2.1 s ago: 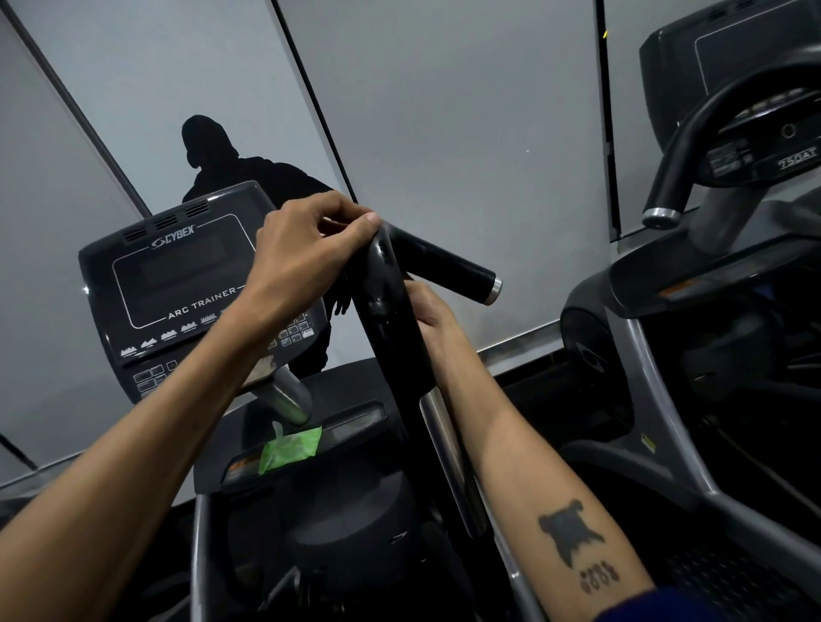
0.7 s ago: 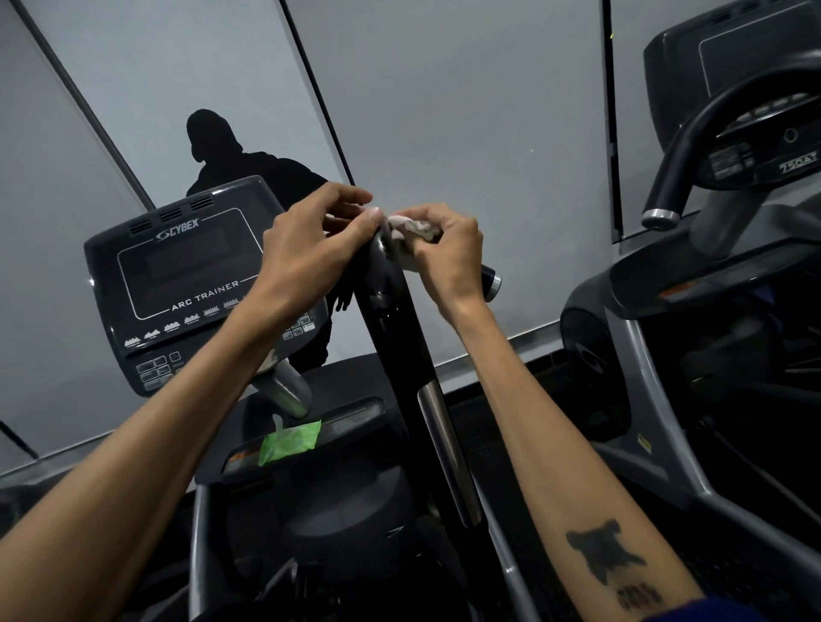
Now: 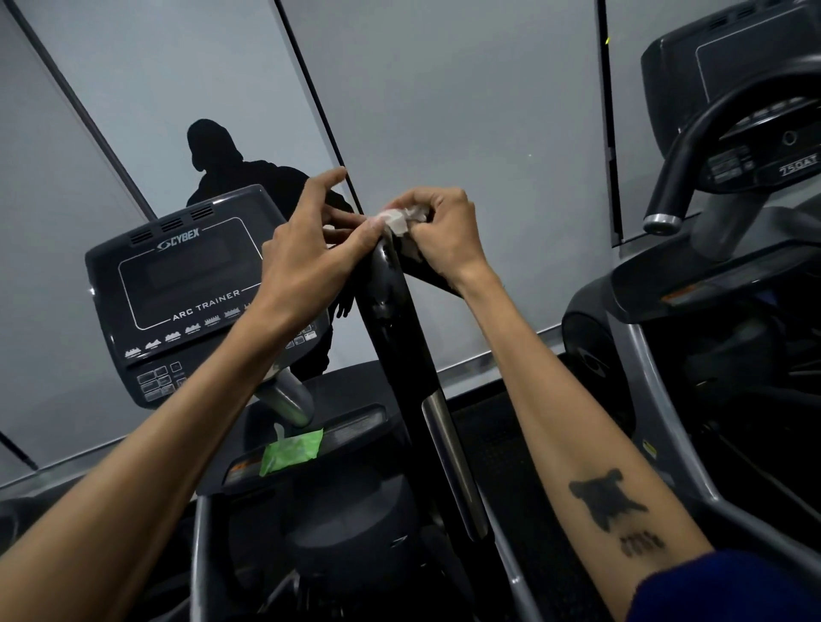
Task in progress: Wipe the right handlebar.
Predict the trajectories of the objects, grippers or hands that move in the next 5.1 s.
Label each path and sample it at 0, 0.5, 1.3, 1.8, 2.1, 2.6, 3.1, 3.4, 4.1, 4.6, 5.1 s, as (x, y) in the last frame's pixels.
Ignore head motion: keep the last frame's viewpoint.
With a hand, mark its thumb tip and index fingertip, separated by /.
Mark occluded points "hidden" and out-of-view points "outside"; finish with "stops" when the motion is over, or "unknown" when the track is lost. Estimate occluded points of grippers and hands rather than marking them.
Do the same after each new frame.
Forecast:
crumpled white wipe: (400, 224) (391, 217) (396, 222) (386, 211) (380, 226) (389, 223) (398, 236) (355, 177) (351, 222) (343, 233) (340, 229)
left hand: (383, 217)/(348, 170) (385, 213)/(308, 141) (381, 214)/(297, 147) (370, 217)/(271, 174) (366, 231)/(319, 198) (370, 233)/(339, 205) (366, 234)/(365, 236) (363, 202)/(342, 168) (357, 221)/(362, 227) (350, 233)/(349, 235) (348, 233)/(349, 232)
right hand: (393, 222)/(384, 216) (397, 218)/(373, 227) (403, 216)/(374, 234) (383, 230)/(355, 219) (395, 234)/(380, 220) (381, 226)/(381, 218) (397, 234)/(384, 222) (355, 163)/(374, 150) (393, 233)/(380, 221) (397, 234)/(383, 219) (403, 236)/(383, 220)

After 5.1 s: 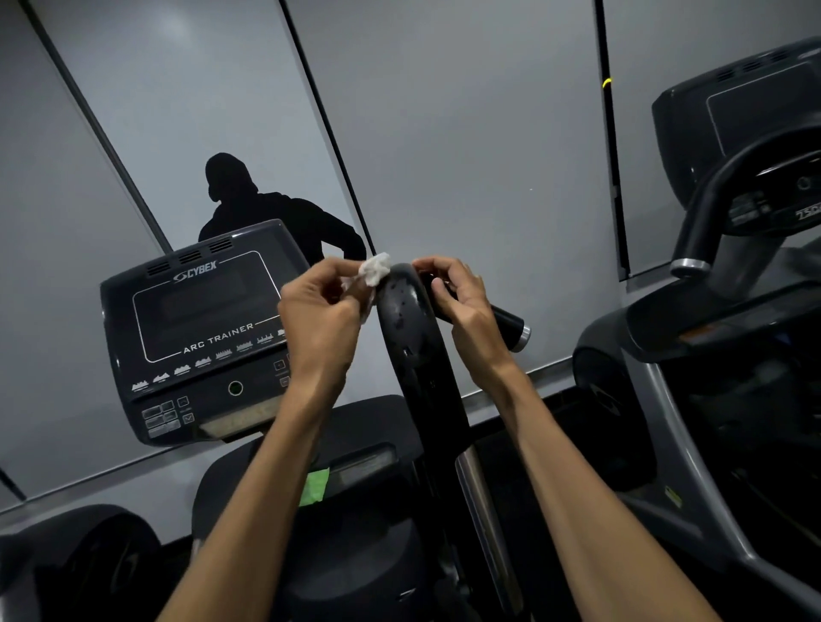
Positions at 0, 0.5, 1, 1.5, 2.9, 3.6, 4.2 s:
crumpled white wipe: (369, 272) (376, 265) (383, 258) (390, 251) (404, 298) (382, 294) (373, 274)
left hand: (376, 276)/(379, 275) (382, 315)/(393, 313) (405, 319)/(413, 315) (391, 252)/(384, 248) (388, 306)/(387, 295) (371, 297)/(378, 282) (360, 283)/(374, 275)
right hand: (431, 278)/(411, 262) (445, 272)/(419, 268) (455, 269)/(425, 273) (453, 267)/(423, 272) (459, 265)/(425, 274) (450, 267)/(425, 276) (452, 265)/(423, 275)

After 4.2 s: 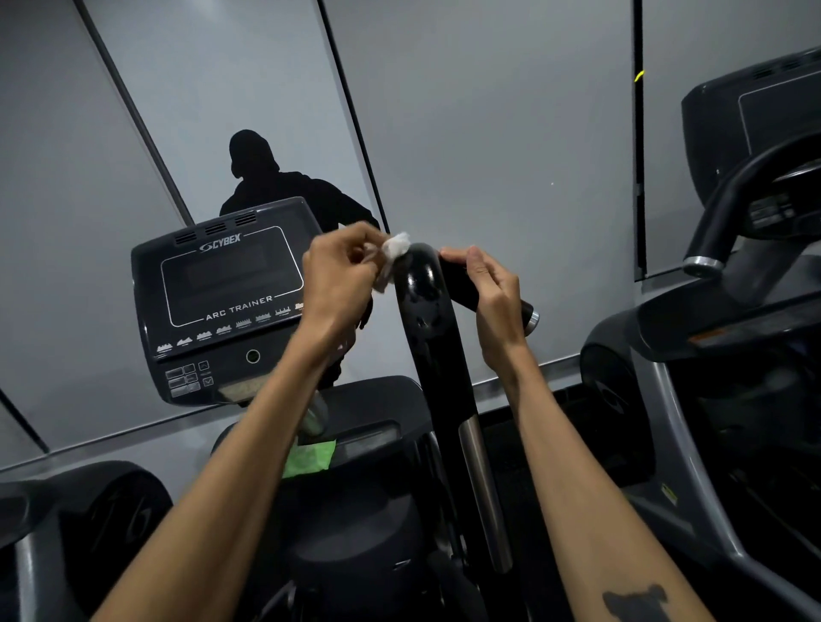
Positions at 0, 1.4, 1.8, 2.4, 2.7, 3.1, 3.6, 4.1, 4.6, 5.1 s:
crumpled white wipe: (391, 251) (452, 244) (461, 282) (453, 246) (459, 266) (460, 258) (449, 267) (441, 331) (443, 294) (456, 281)
left hand: (379, 259)/(393, 252) (425, 253)/(442, 249) (410, 298)/(409, 251) (415, 307)/(410, 252) (422, 319)/(411, 250) (424, 320)/(411, 248) (421, 321)/(408, 252) (422, 318)/(409, 251) (421, 322)/(412, 255) (422, 320)/(409, 249)
right hand: (468, 248)/(439, 256) (433, 249)/(435, 238) (451, 287)/(442, 273) (446, 251)/(443, 257) (449, 262)/(448, 269) (442, 261)/(442, 252) (433, 272)/(431, 257) (464, 336)/(430, 302) (438, 295)/(430, 270) (437, 274)/(439, 264)

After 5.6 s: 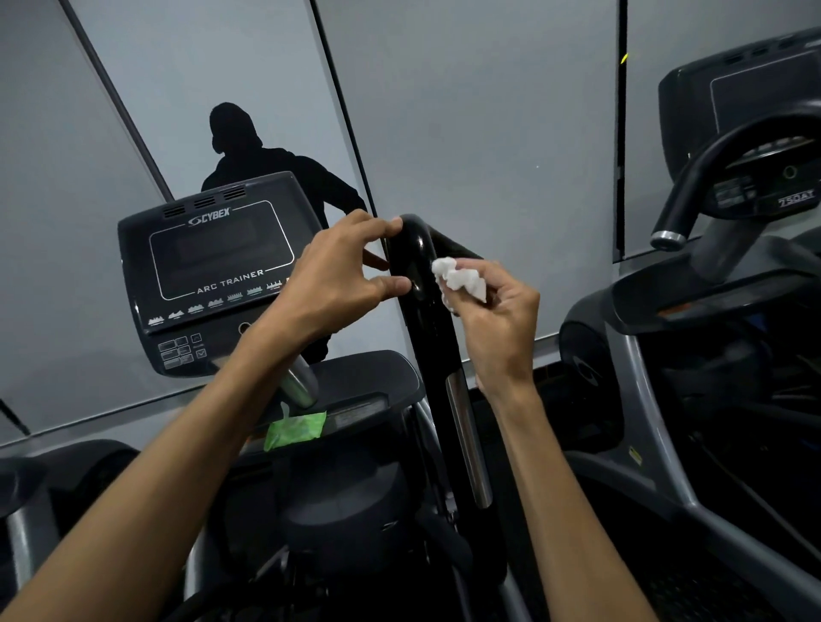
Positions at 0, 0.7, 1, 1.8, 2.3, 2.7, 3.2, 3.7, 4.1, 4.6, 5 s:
crumpled white wipe: (459, 280) (429, 193) (440, 281) (383, 242) (417, 272) (430, 284) (389, 245) (412, 251) (411, 251) (382, 303) (379, 217)
left hand: (412, 286)/(403, 220) (413, 281)/(402, 216) (405, 286)/(396, 223) (379, 240)/(376, 225) (388, 296)/(406, 259) (422, 299)/(428, 284) (375, 269)/(382, 249) (391, 265)/(406, 245) (395, 267)/(412, 251) (387, 310)/(397, 293) (383, 221)/(385, 213)
right hand: (433, 279)/(439, 272) (414, 203)/(412, 205) (460, 294)/(431, 270) (452, 261)/(449, 251) (450, 290)/(436, 257) (450, 282)/(445, 257) (454, 276)/(443, 264) (457, 281)/(447, 267) (446, 273)/(438, 256) (418, 296)/(427, 257) (420, 297)/(429, 260)

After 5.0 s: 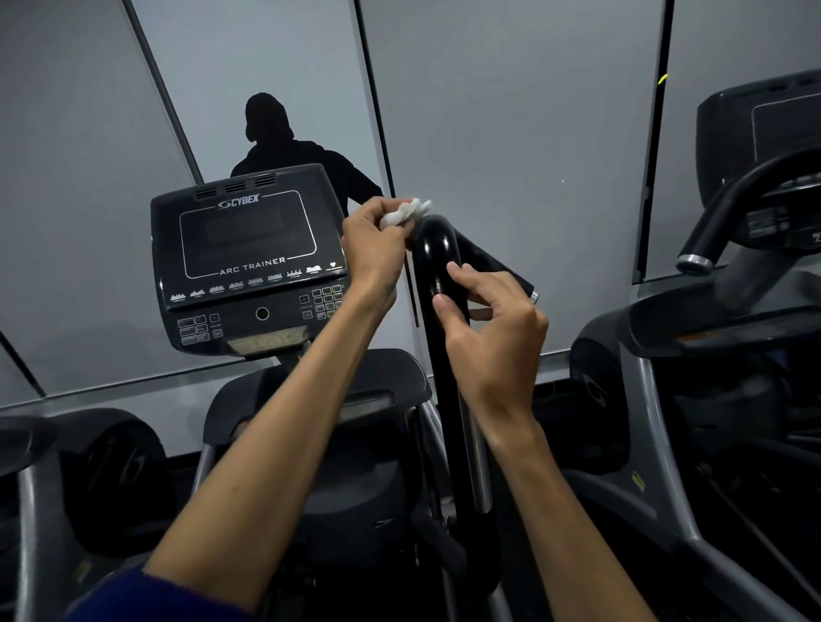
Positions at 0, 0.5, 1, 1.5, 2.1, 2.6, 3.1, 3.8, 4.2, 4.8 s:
crumpled white wipe: (405, 214) (401, 270) (410, 316) (430, 296) (463, 284) (464, 313) (459, 282) (468, 301) (471, 281) (479, 316)
left hand: (410, 219)/(412, 211) (415, 285)/(417, 268) (413, 347)/(416, 323) (434, 294)/(436, 296) (458, 282)/(452, 281) (442, 317)/(465, 308) (421, 305)/(432, 289) (426, 312)/(431, 286) (427, 329)/(428, 297) (453, 367)/(437, 292)
right hand: (440, 297)/(452, 260) (438, 298)/(453, 259) (447, 300)/(455, 262) (501, 294)/(497, 274) (498, 314)/(495, 299) (454, 320)/(466, 286) (468, 283)/(470, 277) (473, 295)/(468, 286) (462, 289)/(472, 275) (462, 323)/(468, 315)

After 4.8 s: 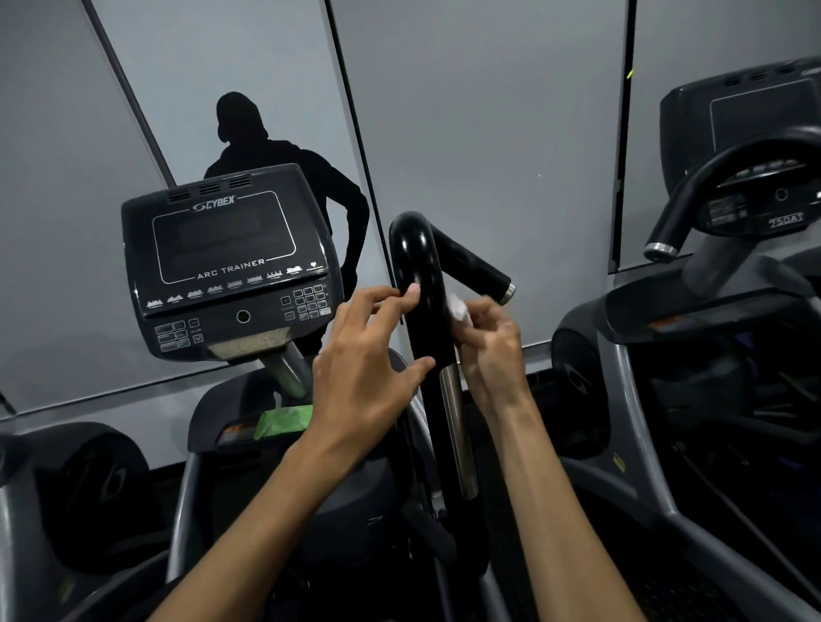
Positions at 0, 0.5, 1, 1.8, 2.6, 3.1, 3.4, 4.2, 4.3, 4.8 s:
crumpled white wipe: (458, 309) (456, 321) (467, 345) (430, 336) (447, 331) (420, 258) (440, 299) (386, 299) (403, 348) (402, 329)
left hand: (435, 360)/(417, 287) (433, 361)/(414, 292) (430, 363)/(413, 291) (413, 357)/(406, 308) (438, 344)/(447, 332) (410, 259)/(414, 253) (430, 307)/(433, 299) (394, 293)/(391, 291) (414, 342)/(413, 339) (409, 324)/(406, 327)
right hand: (443, 317)/(448, 309) (435, 341)/(441, 328) (445, 359)/(450, 344) (439, 333)/(441, 322) (488, 344)/(479, 330) (465, 339)/(462, 321) (475, 329)/(472, 316) (471, 316)/(460, 299) (484, 310)/(473, 293) (479, 315)/(467, 303)

